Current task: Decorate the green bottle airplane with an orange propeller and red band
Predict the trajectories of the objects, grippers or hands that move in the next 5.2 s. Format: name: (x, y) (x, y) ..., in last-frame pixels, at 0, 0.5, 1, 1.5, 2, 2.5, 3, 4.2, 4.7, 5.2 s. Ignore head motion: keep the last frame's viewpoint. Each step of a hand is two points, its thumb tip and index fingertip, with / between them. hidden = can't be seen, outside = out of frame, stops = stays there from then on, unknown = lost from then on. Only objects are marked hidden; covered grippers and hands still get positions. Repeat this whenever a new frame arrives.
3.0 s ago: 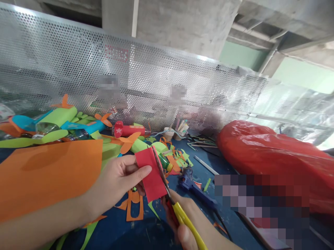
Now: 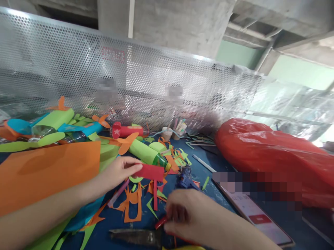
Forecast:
red paper rectangle: (148, 172) (162, 199) (168, 201) stops
blue hot glue gun: (186, 181) (186, 181) (186, 181) (201, 175) (239, 155) (199, 168) (212, 164) (187, 174) (178, 175) (188, 172)
green bottle airplane: (144, 152) (144, 152) (146, 154) (145, 152) (147, 160) (149, 162) (153, 163) (149, 163) stops
left hand: (143, 165)/(145, 168) (145, 168)/(147, 171) (131, 154)/(145, 144) (137, 155)/(141, 143) (140, 165)/(140, 154) (143, 170)/(146, 153) (164, 155)/(157, 165) (144, 168)/(143, 152) (144, 170)/(144, 157) (144, 170)/(145, 157)
right hand: (166, 225)/(170, 218) (174, 192)/(165, 194) (196, 197)/(201, 187) (194, 182)/(197, 179) (210, 144)/(204, 154) (177, 162)/(180, 178) (185, 155)/(183, 168) (170, 173)/(173, 193) (164, 176)/(169, 196) (171, 170)/(179, 191)

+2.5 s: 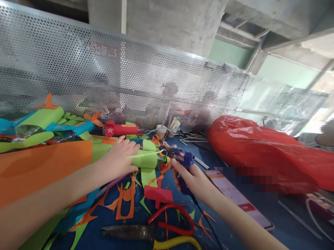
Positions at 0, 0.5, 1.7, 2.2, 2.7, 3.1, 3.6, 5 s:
blue hot glue gun: (182, 159) (192, 155) (173, 167) (166, 169) (174, 164) (170, 166) (173, 164) (168, 168)
left hand: (137, 167)/(140, 150) (156, 151)/(150, 161) (138, 165)/(137, 149) (138, 167)/(138, 154) stops
right hand: (169, 158)/(173, 173) (177, 150)/(175, 164) (162, 169)/(166, 188) (156, 172)/(161, 190) (163, 166)/(171, 185) (158, 168)/(166, 191) (161, 166)/(170, 189) (156, 170)/(163, 192)

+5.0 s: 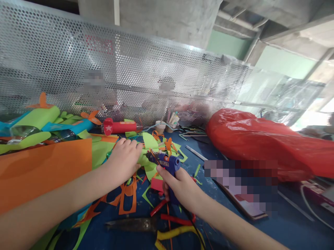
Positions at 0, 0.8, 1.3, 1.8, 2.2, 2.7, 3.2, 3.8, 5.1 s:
red paper rectangle: (159, 185) (159, 185) (159, 185) (166, 187) (169, 165) (147, 159) (146, 157) stops
blue hot glue gun: (168, 163) (177, 157) (183, 173) (184, 178) (186, 184) stops
green bottle airplane: (144, 158) (145, 156) (144, 155) (141, 146) (141, 158) (143, 162) stops
left hand: (138, 162)/(139, 152) (137, 163)/(138, 151) (136, 161)/(135, 150) (133, 151)/(131, 142) (133, 163)/(136, 149) (133, 164)/(136, 153) (135, 162)/(138, 148) (131, 164)/(140, 144) (133, 163)/(137, 147)
right hand: (157, 165)/(164, 186) (166, 159)/(177, 178) (186, 179)/(191, 172) (170, 187)/(168, 185) (172, 159)/(169, 159) (151, 154)/(155, 152) (150, 152)/(151, 149) (149, 150)/(149, 150) (149, 150)/(150, 152)

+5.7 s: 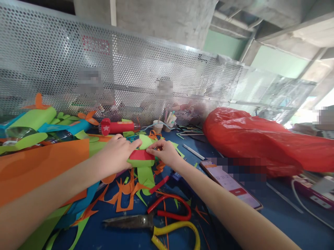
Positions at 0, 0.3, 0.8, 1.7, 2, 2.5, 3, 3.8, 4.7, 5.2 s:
red paper rectangle: (141, 155) (141, 155) (141, 153) (138, 149) (139, 147) (139, 147) (139, 142) (143, 147) (148, 150) (148, 150)
blue hot glue gun: (180, 180) (180, 180) (180, 180) (180, 180) (180, 180) (182, 180) (182, 174) (172, 160) (168, 160) (167, 163)
green bottle airplane: (140, 160) (140, 160) (140, 159) (136, 156) (136, 155) (136, 154) (138, 150) (140, 156) (143, 159) (144, 159)
left hand: (131, 162)/(138, 147) (131, 163)/(140, 150) (139, 158)/(138, 149) (127, 153)/(128, 150) (127, 156)/(129, 148) (124, 158)/(128, 148) (131, 155)/(130, 142) (137, 160)/(139, 149) (139, 165)/(140, 154) (139, 164)/(142, 152)
right hand: (146, 150)/(147, 151) (146, 150)/(147, 151) (148, 152)/(148, 151) (148, 154)/(143, 151) (152, 151)/(151, 151) (179, 180)/(186, 176) (177, 184)/(185, 177) (159, 160)/(162, 173) (157, 161)/(166, 180) (156, 165)/(166, 180)

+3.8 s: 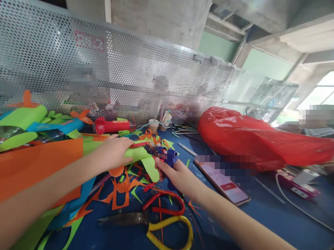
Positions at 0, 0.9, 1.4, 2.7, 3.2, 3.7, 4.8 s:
red paper rectangle: (139, 145) (143, 149) stops
blue hot glue gun: (166, 156) (163, 157) (162, 159) hidden hidden (173, 150) hidden
green bottle airplane: (136, 154) (139, 158) (139, 158) stops
left hand: (132, 158)/(134, 148) (134, 164)/(136, 153) (134, 162)/(138, 150) (134, 163)/(138, 149) (134, 164)/(137, 149) (133, 162)/(137, 149) (133, 161)/(144, 150)
right hand: (154, 157)/(157, 170) (152, 159)/(161, 177) (151, 163)/(161, 177) unknown

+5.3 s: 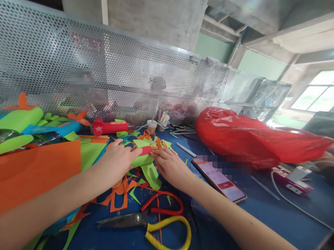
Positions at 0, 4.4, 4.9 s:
red paper rectangle: (145, 150) (133, 138) (133, 140)
green bottle airplane: (140, 158) (127, 146) (126, 147)
left hand: (130, 162)/(140, 153) (105, 153)/(104, 129) unknown
right hand: (156, 163)/(149, 156) (183, 172)/(185, 166) (176, 175)/(177, 170)

